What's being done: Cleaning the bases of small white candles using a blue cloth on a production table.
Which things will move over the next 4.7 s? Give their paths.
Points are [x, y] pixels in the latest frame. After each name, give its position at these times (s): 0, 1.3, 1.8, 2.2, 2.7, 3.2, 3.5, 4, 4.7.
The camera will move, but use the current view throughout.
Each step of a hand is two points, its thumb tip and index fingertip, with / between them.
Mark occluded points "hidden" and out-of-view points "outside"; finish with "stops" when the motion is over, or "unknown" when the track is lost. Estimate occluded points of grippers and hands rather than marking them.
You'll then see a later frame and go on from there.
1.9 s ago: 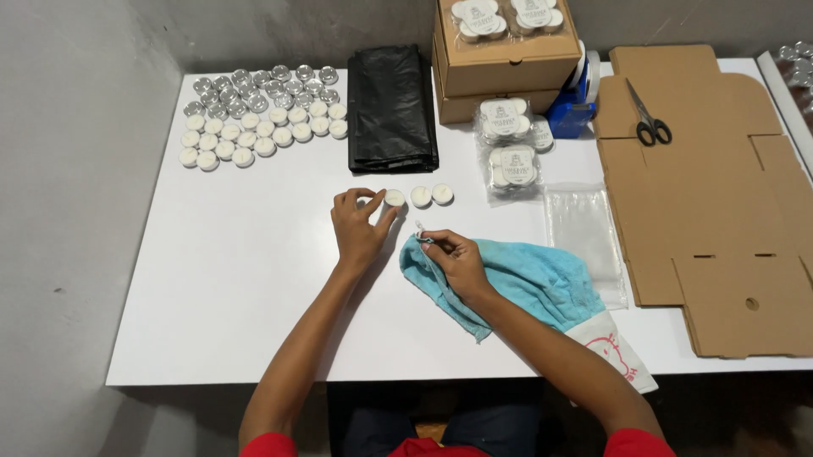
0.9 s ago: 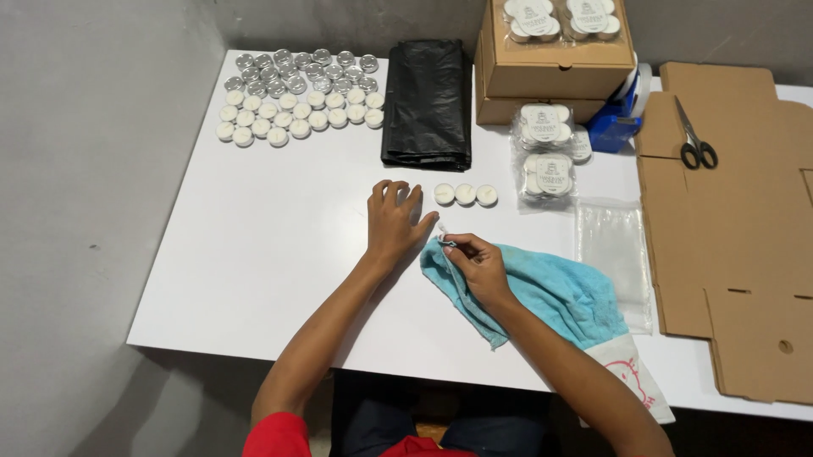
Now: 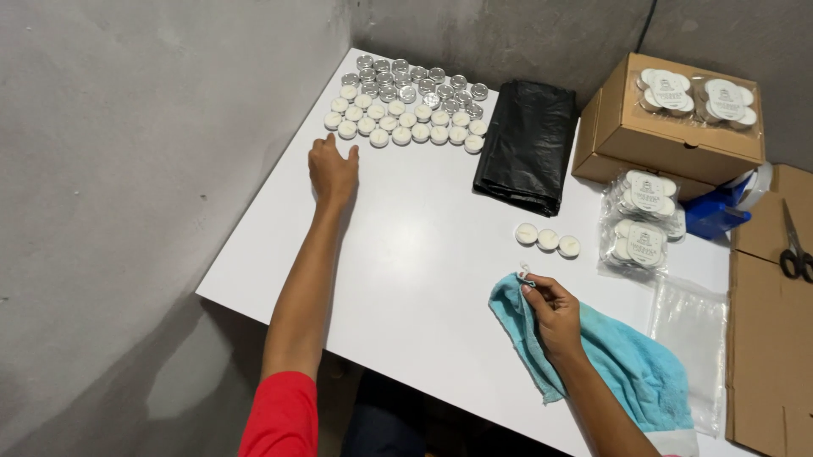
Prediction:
small white tealight candle: [347, 129] [519, 262] [519, 274] stops
blue cloth with white printed end: [603, 362] [616, 363] stops
left hand: [352, 149]/[330, 137] [523, 276]/[526, 249] [524, 286]/[527, 257] stops
right hand: [523, 285]/[525, 273] [540, 278]/[541, 259] [527, 285]/[530, 266] [532, 286]/[530, 261] [527, 287]/[531, 267] [528, 285]/[532, 269] [538, 288]/[535, 260] [539, 286]/[535, 261] [540, 289]/[535, 273]

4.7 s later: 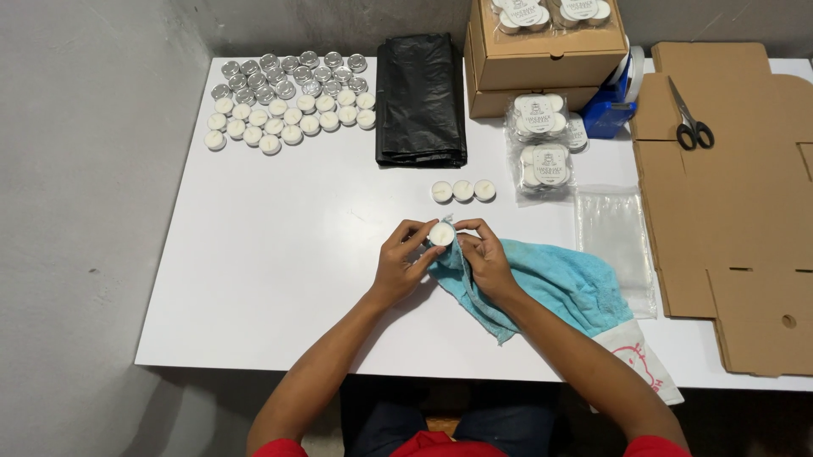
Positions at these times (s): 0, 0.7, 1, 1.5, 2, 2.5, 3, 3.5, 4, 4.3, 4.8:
right hand: [461, 241]/[453, 227] [449, 245]/[448, 229] [448, 248]/[448, 229] [451, 246]/[450, 231] [444, 250]/[443, 226] [446, 250]/[445, 224] [453, 242]/[446, 217] [448, 247]/[442, 222] stops

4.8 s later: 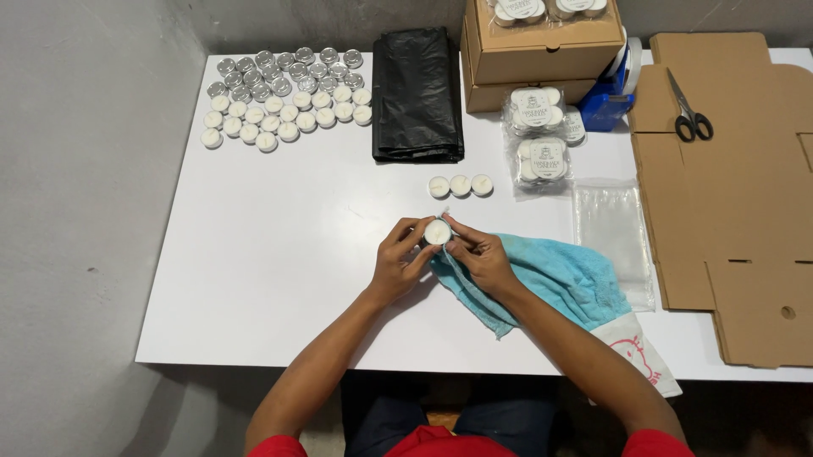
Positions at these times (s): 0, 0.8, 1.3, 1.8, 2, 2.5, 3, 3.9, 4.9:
left hand: [439, 243]/[433, 212] [438, 246]/[432, 214] [443, 248]/[440, 217] [446, 251]/[442, 220] [447, 251]/[443, 220] [449, 256]/[444, 224] [443, 245]/[437, 215] [440, 248]/[437, 220] [440, 250]/[436, 227]

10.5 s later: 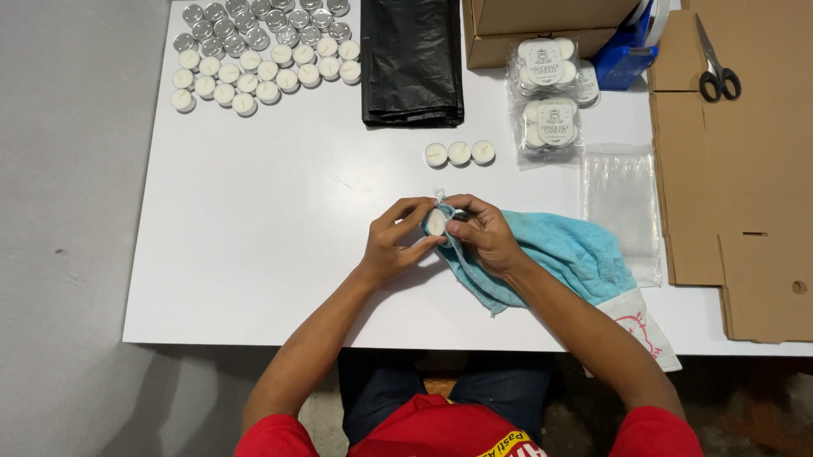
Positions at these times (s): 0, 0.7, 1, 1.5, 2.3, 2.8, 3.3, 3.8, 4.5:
right hand: [446, 223]/[444, 205] [450, 220]/[445, 205] [451, 215]/[445, 207] [450, 216]/[446, 210] [442, 229]/[441, 210] [448, 220]/[445, 212] [445, 229]/[452, 221] [444, 221]/[442, 206] [443, 208]/[435, 194]

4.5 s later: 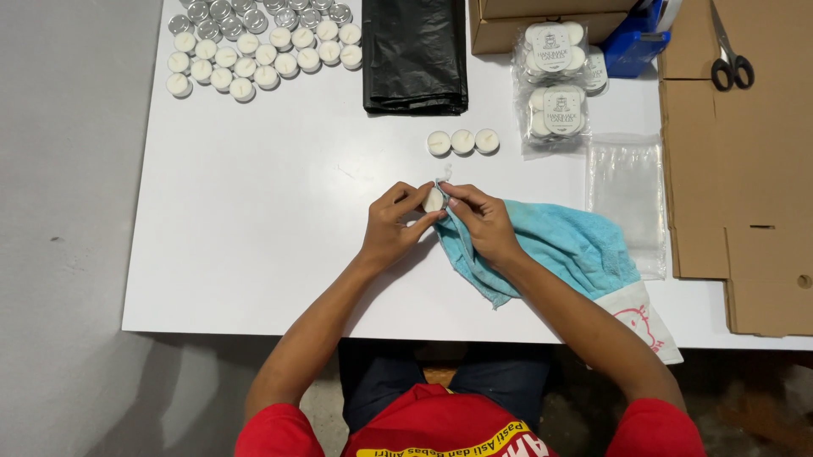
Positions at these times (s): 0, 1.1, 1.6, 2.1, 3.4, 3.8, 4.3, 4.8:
small white tealight candle: [433, 199] [433, 202] [425, 191] [410, 161] [416, 150] stops
blue cloth with white printed end: [554, 248] [547, 245] [548, 245] [549, 248] [584, 278] outside [801, 232] [801, 232]
left hand: [441, 212]/[431, 182] [439, 214]/[431, 183] [431, 205]/[419, 172] [412, 173]/[395, 132] [427, 183]/[434, 162] [437, 191]/[456, 180] [484, 225]/[503, 216] [620, 221]/[629, 205]
right hand: [448, 197]/[440, 183] [450, 202]/[441, 193] [451, 203]/[442, 193] [451, 201]/[442, 192] [534, 262]/[531, 248] outside [690, 271]/[699, 272] [660, 269]/[638, 262]

